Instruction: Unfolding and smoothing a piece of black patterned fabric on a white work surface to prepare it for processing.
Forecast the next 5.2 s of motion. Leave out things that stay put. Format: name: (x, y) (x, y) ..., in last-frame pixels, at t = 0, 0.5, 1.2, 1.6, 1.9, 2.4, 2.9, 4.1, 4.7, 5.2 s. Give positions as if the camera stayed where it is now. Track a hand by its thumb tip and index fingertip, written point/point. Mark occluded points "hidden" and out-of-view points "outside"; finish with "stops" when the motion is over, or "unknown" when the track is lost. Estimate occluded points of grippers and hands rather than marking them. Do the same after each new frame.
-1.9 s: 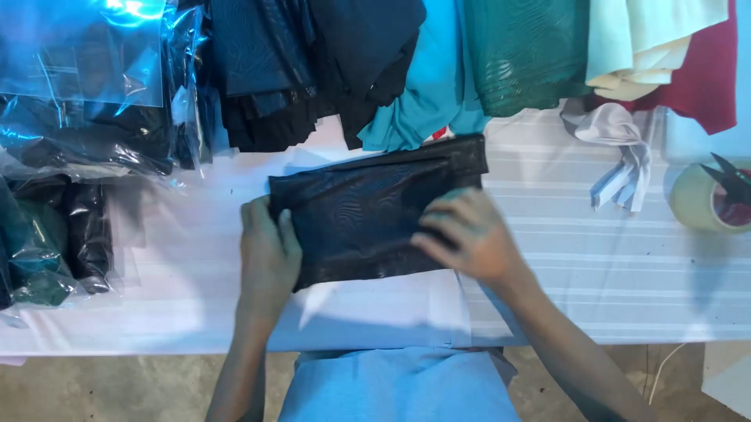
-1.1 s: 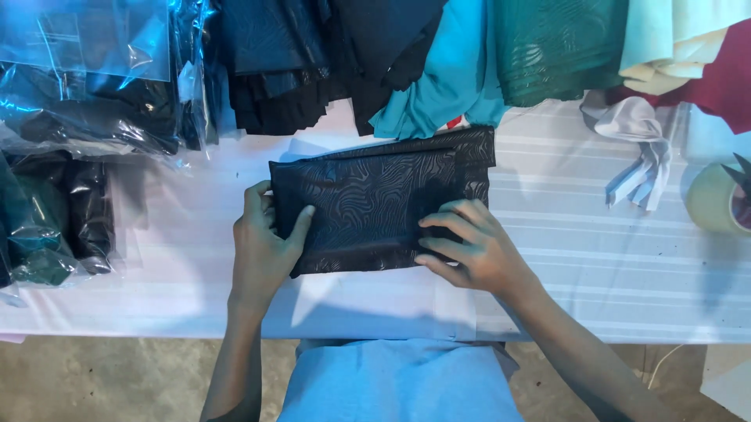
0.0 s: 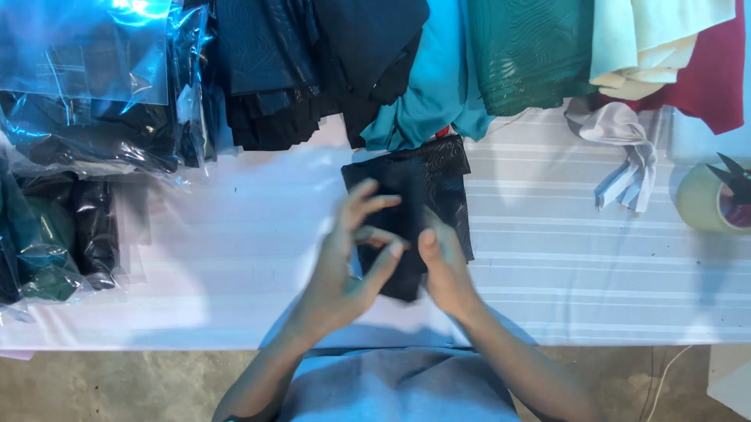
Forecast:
black patterned fabric piece: (405, 211) (413, 202) (403, 200) (400, 203) (413, 194) (450, 190) (486, 139) (628, 158) (354, 214) (354, 217)
left hand: (393, 245)/(374, 184) (408, 255)/(399, 225) (369, 261)/(371, 245) (375, 263)/(369, 253) (394, 259)/(396, 239) (442, 294)/(447, 266) (384, 209)/(395, 178) (413, 260)/(393, 193) (303, 211)/(300, 204) (266, 241)/(254, 210)
right hand: (419, 227)/(389, 210) (443, 183)/(433, 197) (416, 179)/(401, 183) (386, 186)/(380, 192) (417, 179)/(422, 193) (471, 176)/(472, 179) (524, 99)/(540, 113) (662, 181)/(669, 157) (368, 196)/(351, 172) (317, 271)/(310, 234)

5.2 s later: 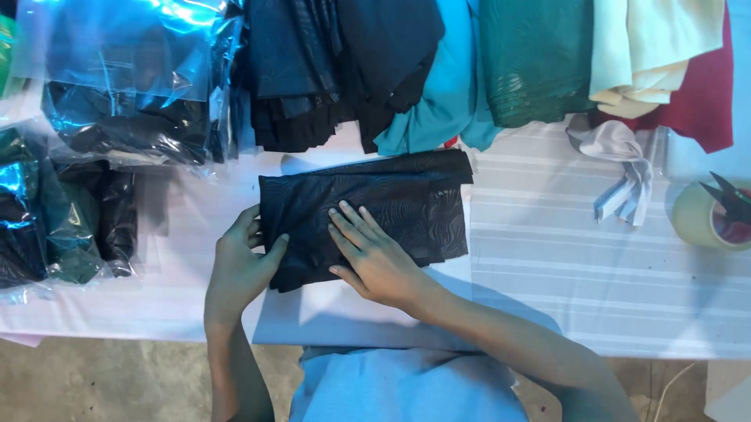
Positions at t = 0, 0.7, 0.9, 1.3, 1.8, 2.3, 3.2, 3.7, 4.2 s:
black patterned fabric piece: (366, 218) (362, 220) (361, 221) (363, 222) (376, 218) (405, 210) (408, 219) (391, 257) (385, 262)
left hand: (282, 236)/(272, 207) (295, 221)/(274, 203) (293, 218)/(271, 199) (283, 215)/(255, 180) (335, 211)/(297, 161) (362, 197)/(342, 170) (385, 200)/(369, 171) (358, 257)/(327, 266) (368, 234)/(376, 206)
right hand: (329, 266)/(325, 231) (387, 185)/(388, 177) (386, 180)/(382, 165) (341, 212)/(347, 172) (370, 218)/(358, 207) (424, 205)/(415, 198) (426, 170)/(457, 155) (384, 215)/(376, 195) (398, 242)/(404, 206)

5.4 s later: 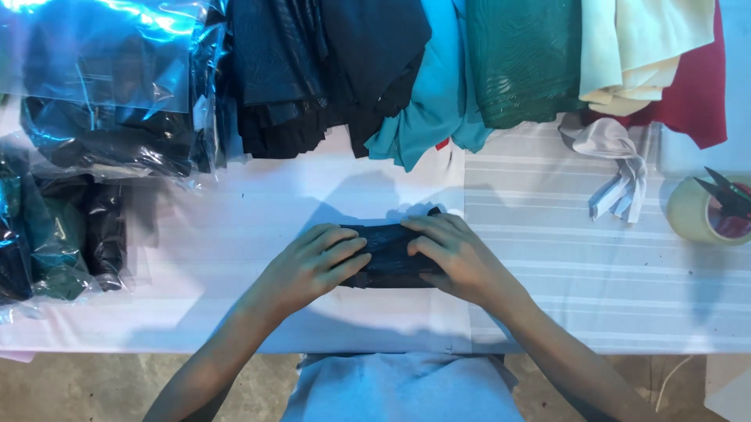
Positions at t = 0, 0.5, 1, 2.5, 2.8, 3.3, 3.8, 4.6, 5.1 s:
black patterned fabric piece: (387, 256) (378, 258) (384, 228) (384, 260) (383, 252) (385, 233) (385, 230) (386, 223) (385, 217)
left hand: (352, 260)/(368, 257) (353, 285)/(364, 278) (350, 232)/(336, 210) (358, 204)/(348, 170) (362, 201)/(361, 178) (368, 300)/(368, 272) (356, 267)/(371, 262) (358, 259)/(346, 218) (353, 209)/(333, 159)
right hand: (421, 274)/(408, 249) (407, 279)/(399, 256) (422, 216)/(430, 192) (408, 345)/(395, 325) (410, 321)/(396, 308) (408, 280)/(402, 270) (401, 295)/(405, 267) (430, 239)/(424, 251) (428, 185)/(419, 205)

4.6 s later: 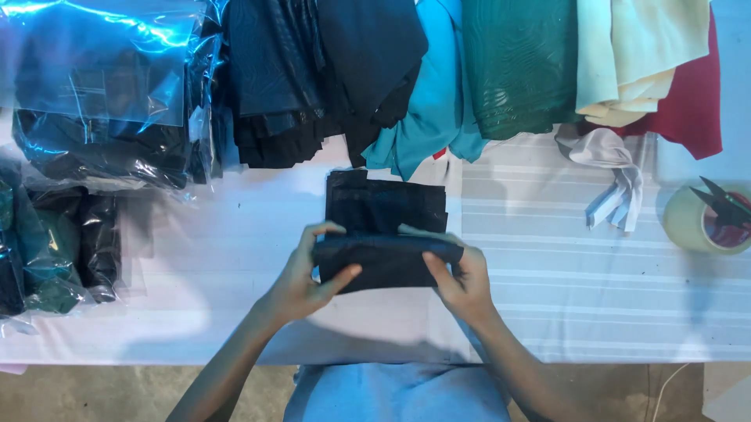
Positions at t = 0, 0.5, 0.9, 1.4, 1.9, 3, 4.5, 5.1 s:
black patterned fabric piece: (385, 234) (384, 228) (386, 232) (385, 231) (384, 242) (393, 250) (362, 234) (218, 268)
left hand: (357, 271)/(345, 230) (352, 221)/(331, 171) (382, 224)/(371, 184) (367, 217)/(354, 174) (366, 224)/(366, 192) (363, 291)/(376, 281) (337, 202)/(343, 176) (200, 228)/(213, 220)
right hand: (430, 250)/(423, 262) (427, 196)/(418, 215) (400, 210)/(414, 182) (410, 214)/(414, 180) (396, 226)/(395, 194) (416, 288)/(408, 274) (356, 222)/(362, 215) (318, 287)/(318, 272)

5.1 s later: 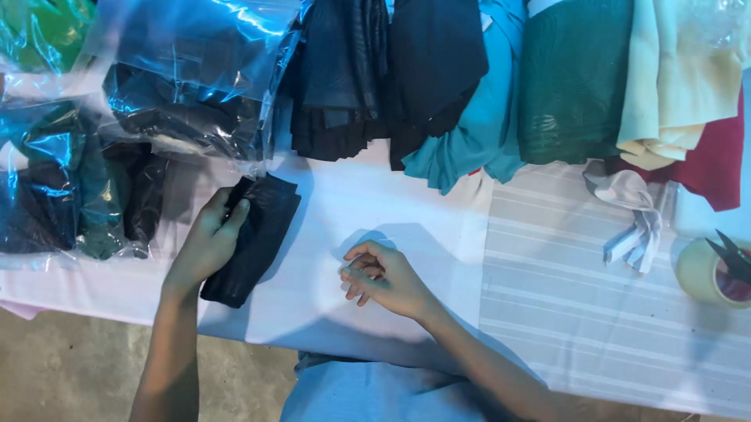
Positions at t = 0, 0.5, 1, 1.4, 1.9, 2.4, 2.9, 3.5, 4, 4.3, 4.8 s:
black patterned fabric piece: (255, 240) (212, 239) (203, 238) (208, 235) stops
black patterned fabric piece: (343, 64) (343, 64) (343, 64) (343, 64) (343, 64) (358, 97) (409, 254) (417, 254) (423, 252) (428, 244) (457, 174)
left hand: (245, 200)/(255, 196) (193, 207)/(175, 203) (243, 221)/(205, 183) (254, 212)/(208, 180) (383, 43)/(341, 26) (349, 41)/(353, 67) (417, 218)/(411, 226) (409, 203)/(414, 191) (383, 261)/(393, 223) (369, 229)/(384, 191) (377, 165)/(383, 87)
right hand: (344, 274)/(344, 262) (343, 280)/(342, 274) (348, 281)/(344, 276) (350, 280)/(345, 276) (347, 287)/(349, 283) (370, 267)/(368, 267) (501, 231)/(452, 195) (463, 209)/(462, 207) (453, 243)/(449, 224) (481, 228)/(484, 211) (554, 164)/(562, 154)

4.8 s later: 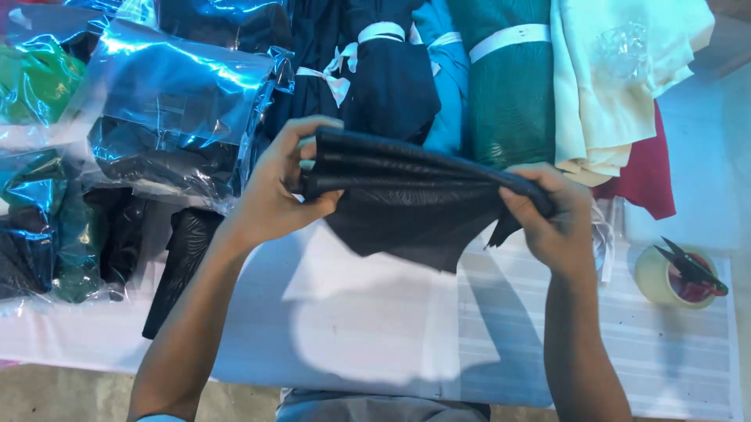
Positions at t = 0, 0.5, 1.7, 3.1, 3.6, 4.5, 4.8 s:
black patterned fabric piece: (417, 199) (405, 278) (396, 288) (392, 260) (422, 263) (521, 221) (507, 271)
left hand: (343, 194)/(341, 127) (321, 266)/(362, 203) (338, 230)/(334, 205) (335, 260)/(342, 224) (383, 229)/(382, 222) (339, 289)/(338, 281) (296, 294)/(314, 238)
right hand: (499, 186)/(504, 177) (508, 247)/(517, 258) (463, 236)/(468, 220) (438, 253)/(433, 268) (540, 184)/(535, 174) (709, 175)/(674, 174) (699, 206)/(673, 196)

